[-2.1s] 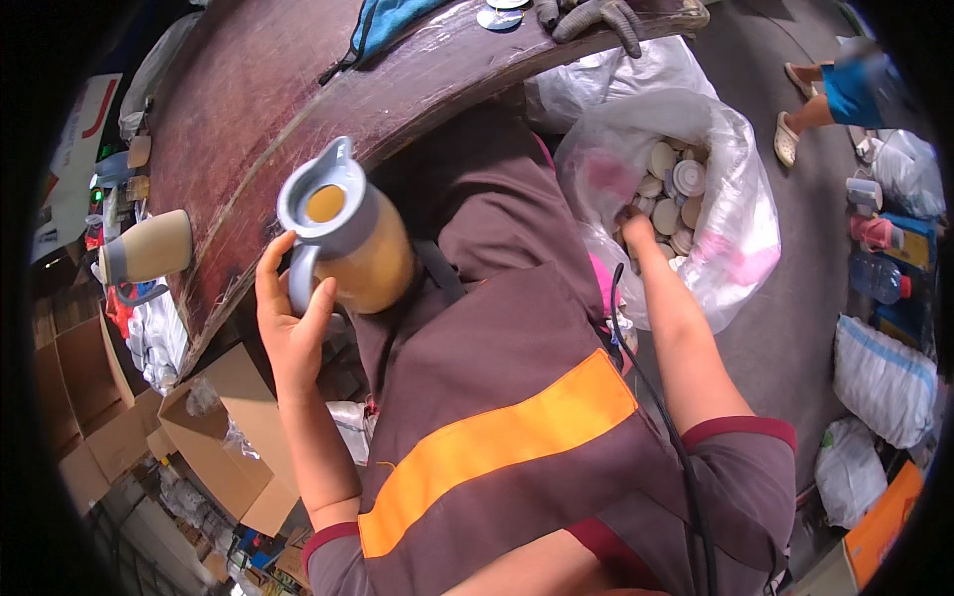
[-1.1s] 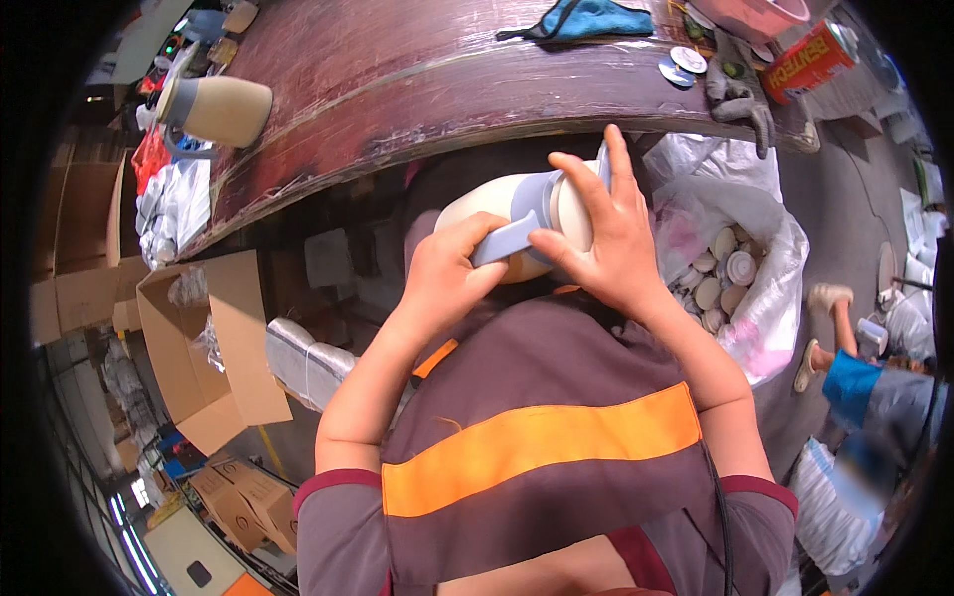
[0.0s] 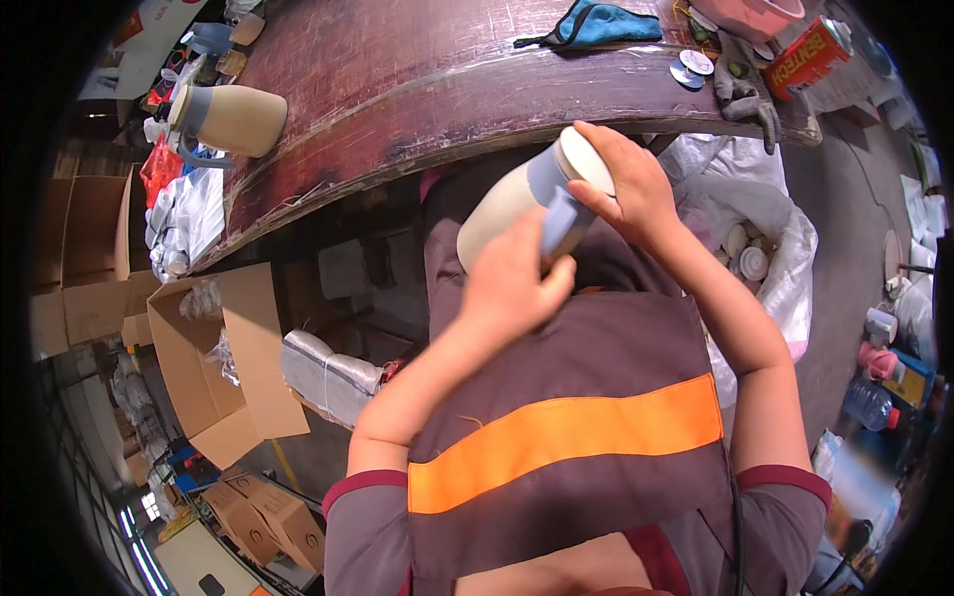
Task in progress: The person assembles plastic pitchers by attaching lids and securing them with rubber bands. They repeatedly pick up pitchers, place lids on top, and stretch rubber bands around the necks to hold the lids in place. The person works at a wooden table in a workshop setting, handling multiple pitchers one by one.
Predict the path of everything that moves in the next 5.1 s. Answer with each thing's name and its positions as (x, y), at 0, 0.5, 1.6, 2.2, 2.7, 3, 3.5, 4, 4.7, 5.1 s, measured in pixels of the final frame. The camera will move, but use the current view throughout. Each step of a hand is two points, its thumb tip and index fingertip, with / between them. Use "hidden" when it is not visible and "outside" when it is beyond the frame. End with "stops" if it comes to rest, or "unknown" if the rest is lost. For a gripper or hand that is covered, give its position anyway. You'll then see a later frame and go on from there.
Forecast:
cream pitcher with gray handle: (519, 209) (496, 270) (546, 187) (520, 194) (512, 186) (512, 186) (512, 186) (515, 195) (499, 209) (313, 178)
cream lid with gray lever: (587, 161) (571, 273) (519, 90) (496, 106) (474, 110) (474, 110) (474, 110) (464, 131) (453, 141) (219, 144)
round tag with elastic loop: (686, 76) (686, 76) (678, 80) (536, 184) (455, 183) (504, 207) (555, 162) (537, 152) (549, 160) hidden
left hand: (564, 259)/(546, 220) (471, 230)/(483, 211) (507, 181)/(504, 173) (507, 197)/(514, 191) (449, 187)/(453, 183) (488, 227)/(490, 211) (450, 203)/(460, 192) (478, 202)/(505, 185) (436, 212)/(443, 202) (219, 232)/(236, 227)
right hand: (571, 190)/(584, 128) (573, 377)/(509, 320) (650, 125)/(676, 87) (547, 183)/(540, 174) (565, 188)/(547, 190) (537, 217)/(505, 197) (560, 167)/(555, 163) (561, 164)/(550, 143) (568, 172)/(566, 156) (488, 200)/(475, 163)

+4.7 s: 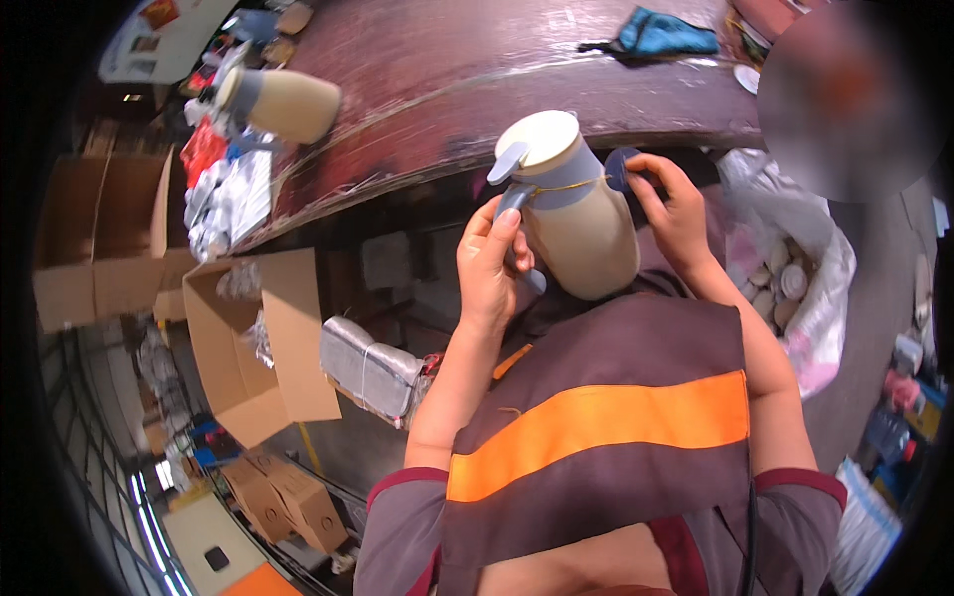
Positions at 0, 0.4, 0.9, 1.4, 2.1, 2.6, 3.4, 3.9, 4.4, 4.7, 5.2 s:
cream pitcher with gray handle: (574, 213) (387, 163) (297, 119) stops
cream lid with gray lever: (535, 142) (283, 120) (235, 103) stops
left hand: (510, 210)/(515, 200) (281, 208)/(299, 204) (334, 177)/(331, 173) (393, 155)/(372, 147) (411, 138)/(388, 132) (610, 224)/(606, 235) (599, 234)/(597, 234) (611, 240)/(610, 240) (624, 236)/(629, 239) (629, 238)/(634, 241) (634, 238)/(638, 237)
right hand: (638, 183)/(637, 167) (562, 204)/(552, 165) (573, 300)/(566, 292) (578, 294)/(573, 285) (583, 262)/(587, 260) (587, 258)/(584, 255) (586, 270)/(587, 276) (612, 142)/(608, 142) outside outside outside

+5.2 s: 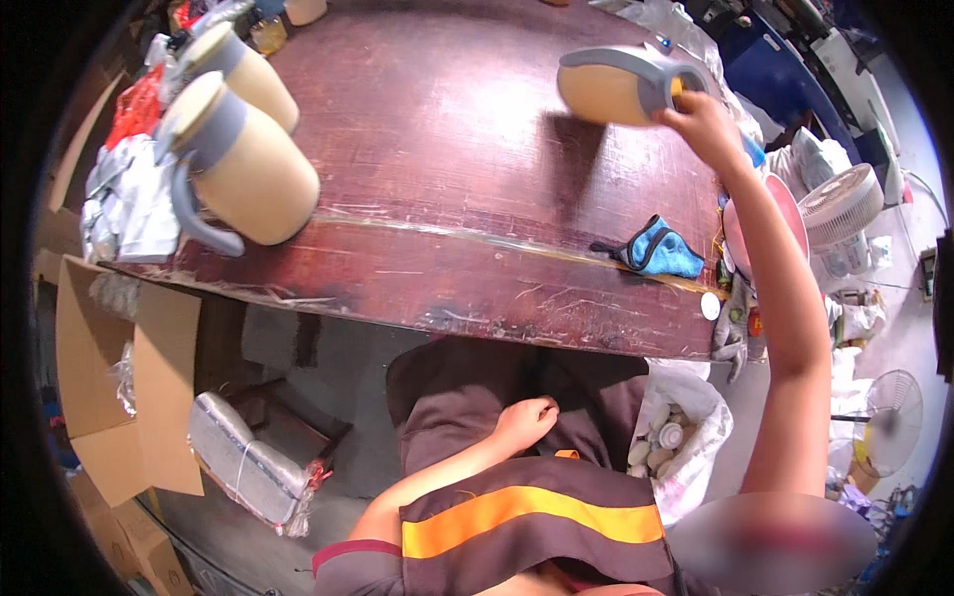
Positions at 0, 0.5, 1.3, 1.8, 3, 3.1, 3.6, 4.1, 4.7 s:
cream pitcher with gray handle: (623, 88) (577, 435) (568, 407) (578, 408) (548, 442) (543, 446) (538, 452) (539, 425) (542, 429)
cream lid with gray lever: hidden hidden (664, 427) (675, 424) (636, 430) (630, 433) (596, 486) (639, 398) (638, 400)
left hand: (555, 411)/(556, 407) (501, 365)/(519, 367) (566, 392)/(560, 382) (577, 399)/(570, 393) (545, 468)/(553, 452) (546, 469)/(551, 455) (546, 370)/(543, 357) (573, 447)/(573, 431) (563, 451)/(573, 433)
right hand: (657, 112)/(672, 113) (626, 422)/(635, 401) (641, 426)/(642, 425) (674, 426)/(672, 433) (625, 444)/(641, 388) (610, 448)/(633, 390) (585, 502)/(586, 457) (624, 395)/(630, 359) (624, 408)/(628, 374)

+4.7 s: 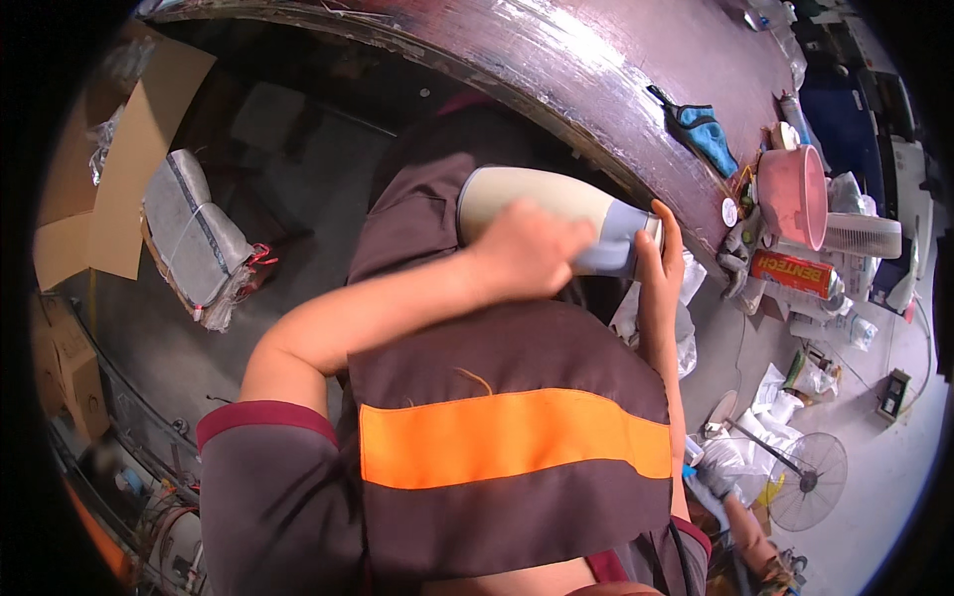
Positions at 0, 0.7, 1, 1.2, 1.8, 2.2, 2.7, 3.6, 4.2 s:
cream pitcher with gray handle: (552, 216) (514, 242) (579, 243) (610, 240) (597, 209) (589, 206) (583, 209) (582, 214) (564, 206)
cream lid with gray lever: (654, 238) (572, 292) (648, 244) (683, 197) (661, 142) (661, 148) (661, 149) (659, 170) (649, 144)
round tag with elastic loop: (729, 212) (729, 212) (729, 212) (729, 212) (682, 205) (615, 224) (585, 162) (682, 231) (649, 235)
left hand: (562, 256)/(581, 237) (542, 171)/(545, 168) (577, 263)/(572, 231) (614, 238)/(598, 223) (586, 171)/(597, 192) (598, 190)/(598, 195) (580, 162)/(578, 163) (591, 221)/(580, 210) (563, 181)/(552, 178)
right hand: (641, 237)/(651, 209) (554, 330)/(564, 260) (645, 248)/(650, 194) (693, 192)/(706, 172) (669, 222)/(678, 208) (629, 205)/(626, 194) (634, 256)/(621, 251) (659, 231)/(667, 236) (632, 243)/(633, 247)

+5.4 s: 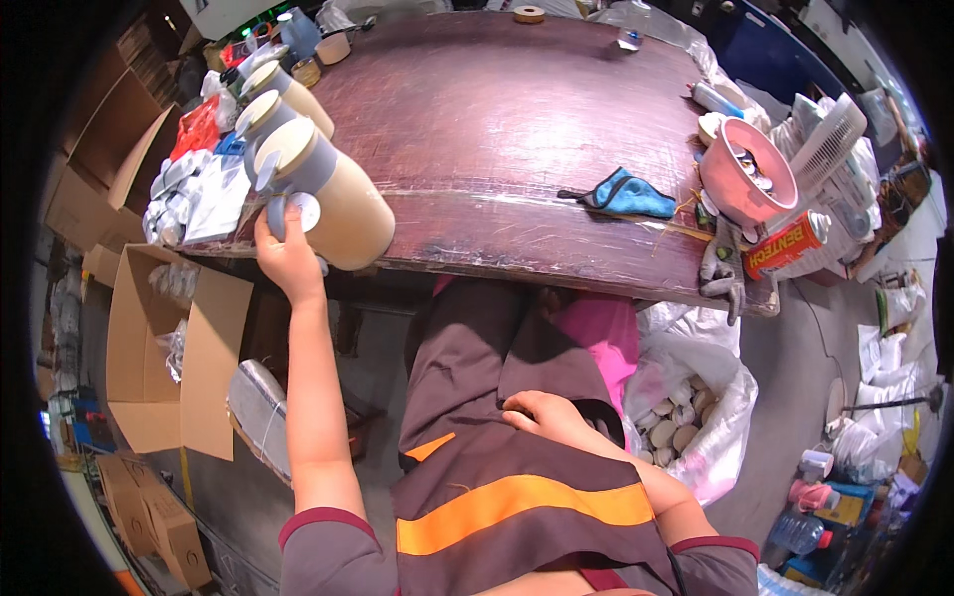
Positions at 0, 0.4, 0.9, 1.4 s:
cream pitcher with gray handle: (331, 201) (326, 186) (302, 155) (302, 155)
cream lid with gray lever: (283, 149) (274, 135) (260, 115) (260, 115)
round tag with elastic loop: (301, 212) (286, 193) hidden hidden
left hand: (290, 203)/(279, 201) (279, 181)/(269, 182) (284, 199)/(267, 203) (473, 371)/(474, 373)
right hand: (509, 417)/(510, 408) (509, 411)/(511, 404) (516, 401)/(515, 394) (573, 371)/(574, 386)

